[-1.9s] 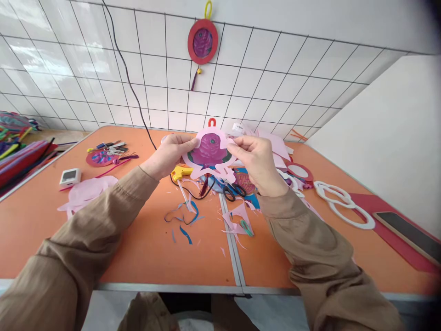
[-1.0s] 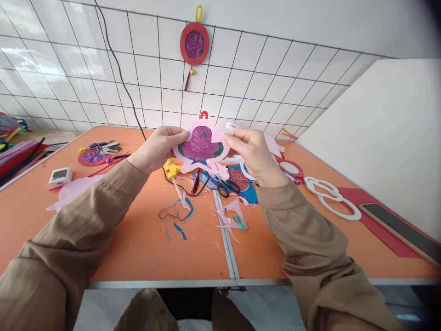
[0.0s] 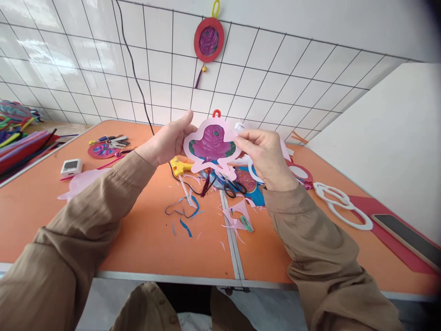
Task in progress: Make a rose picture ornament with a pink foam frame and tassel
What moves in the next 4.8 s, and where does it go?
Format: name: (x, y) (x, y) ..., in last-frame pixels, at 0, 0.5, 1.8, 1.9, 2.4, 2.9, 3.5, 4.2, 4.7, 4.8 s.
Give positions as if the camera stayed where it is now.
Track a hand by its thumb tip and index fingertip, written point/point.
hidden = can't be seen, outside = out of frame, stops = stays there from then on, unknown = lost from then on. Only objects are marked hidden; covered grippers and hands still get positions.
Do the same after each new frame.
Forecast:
rose picture ornament with red loop and tassel: (212, 145) (212, 146) (218, 158) (218, 157) (218, 158) (218, 159) (218, 160) (221, 157) (225, 153) (225, 153)
pink rose-shaped foam frame: (213, 147) (212, 148) (219, 160) (219, 159) (219, 160) (219, 161) (219, 161) (221, 158) (225, 155) (224, 155)
left hand: (199, 104)/(205, 138) (200, 103)/(202, 138) (225, 132)/(212, 154) (224, 131)/(212, 153) (222, 142)/(209, 156) (223, 149)/(207, 159) (225, 145)/(209, 160) (223, 130)/(210, 155) (231, 141)/(217, 159) (229, 134)/(217, 158)

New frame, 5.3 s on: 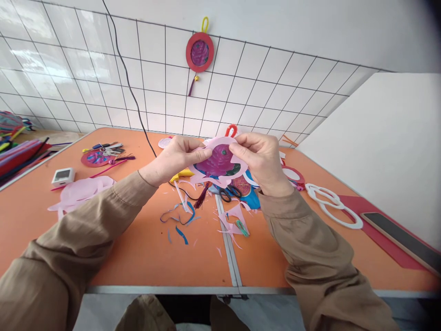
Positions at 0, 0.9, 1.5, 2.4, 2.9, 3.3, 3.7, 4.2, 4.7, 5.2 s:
rose picture ornament with red loop and tassel: (217, 161) (214, 165) (212, 168) (210, 163) (209, 162) (208, 160) (209, 155) (210, 154) (210, 155) (212, 157)
pink rose-shaped foam frame: (218, 163) (214, 166) (212, 170) (211, 165) (209, 163) (208, 162) (210, 157) (210, 156) (211, 157) (213, 159)
right hand: (221, 143)/(229, 151) (219, 149)/(224, 157) (217, 150)/(221, 158) (214, 149)/(228, 163) (215, 147)/(227, 163) (210, 152)/(237, 165) (215, 147)/(241, 160) (217, 146)/(238, 159) (217, 145)/(239, 160) (220, 142)/(227, 159)

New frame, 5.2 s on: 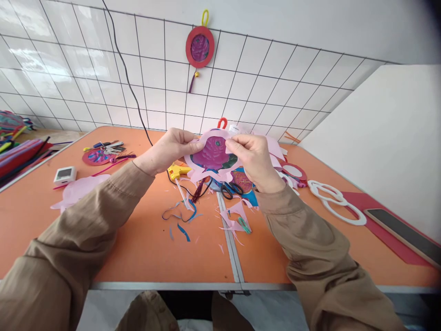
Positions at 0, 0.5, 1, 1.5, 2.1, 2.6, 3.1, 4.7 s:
rose picture ornament with red loop and tassel: (212, 154) (213, 154) (212, 155) (212, 156) (213, 157) (221, 152) (220, 152) (201, 154)
pink rose-shaped foam frame: (213, 156) (213, 156) (213, 157) (212, 158) (213, 159) (221, 154) (220, 154) (201, 154)
left hand: (215, 148)/(206, 154) (212, 149)/(209, 150) (212, 147)/(208, 153) (214, 146)/(204, 157) (198, 118)/(208, 153) (211, 156)/(207, 160) (215, 155)/(208, 158) (201, 134)/(199, 143)
right hand: (220, 139)/(228, 156) (223, 141)/(228, 156) (221, 139)/(231, 157) (218, 136)/(231, 157) (218, 138)/(237, 158) (225, 134)/(236, 154) (224, 132)/(239, 155) (214, 147)/(229, 165)

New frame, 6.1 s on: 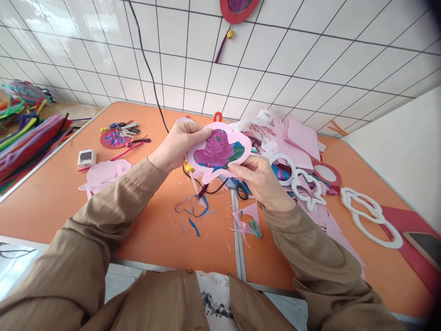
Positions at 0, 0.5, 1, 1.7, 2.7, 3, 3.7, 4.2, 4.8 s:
rose picture ornament with red loop and tassel: (217, 150) (217, 150) (217, 150) (224, 149) (219, 146) (218, 145) (210, 155) (205, 162) (178, 149)
pink rose-shaped foam frame: (218, 152) (218, 152) (220, 151) (231, 151) (239, 167) (241, 171) stops
right hand: (226, 164)/(227, 171) (226, 163)/(227, 166) (234, 154)/(241, 170) (244, 142)/(248, 158) (249, 155)/(255, 162) (251, 141)/(241, 154) unknown

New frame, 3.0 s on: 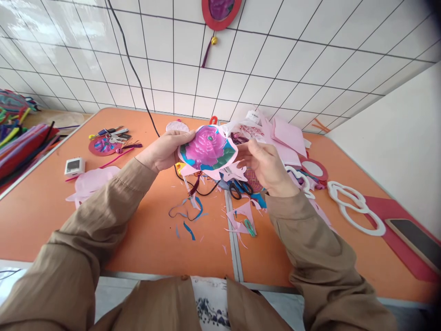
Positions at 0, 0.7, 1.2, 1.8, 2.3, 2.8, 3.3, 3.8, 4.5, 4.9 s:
rose picture ornament with red loop and tassel: (207, 148) (201, 158) (195, 166) (169, 156) (176, 165) (173, 162) (176, 168) (192, 189) (192, 195) (192, 199)

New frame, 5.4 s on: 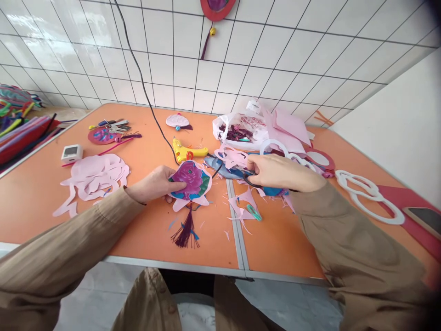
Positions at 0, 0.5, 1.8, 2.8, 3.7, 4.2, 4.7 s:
pink rose-shaped foam frame: (234, 156) (234, 156) (243, 155) (259, 147) (240, 158) stops
black-handled scissors: (243, 172) (280, 171) outside (303, 89) (294, 107) (261, 161) (276, 162)
blue patterned fabric: (267, 187) (267, 187) (267, 187) (273, 173) (276, 181) (254, 183) (252, 184)
left hand: (189, 188)/(181, 195) (180, 180)/(171, 183) (231, 152)/(238, 152) (251, 156)/(257, 153) (252, 181)/(254, 184) (231, 182)/(232, 179) (237, 184)/(237, 177)
right hand: (253, 178)/(254, 173) (286, 175)/(272, 165) outside/(387, 60) (274, 127)/(281, 104) (283, 114)/(266, 124) (259, 154)/(249, 165) (277, 158)/(260, 169)

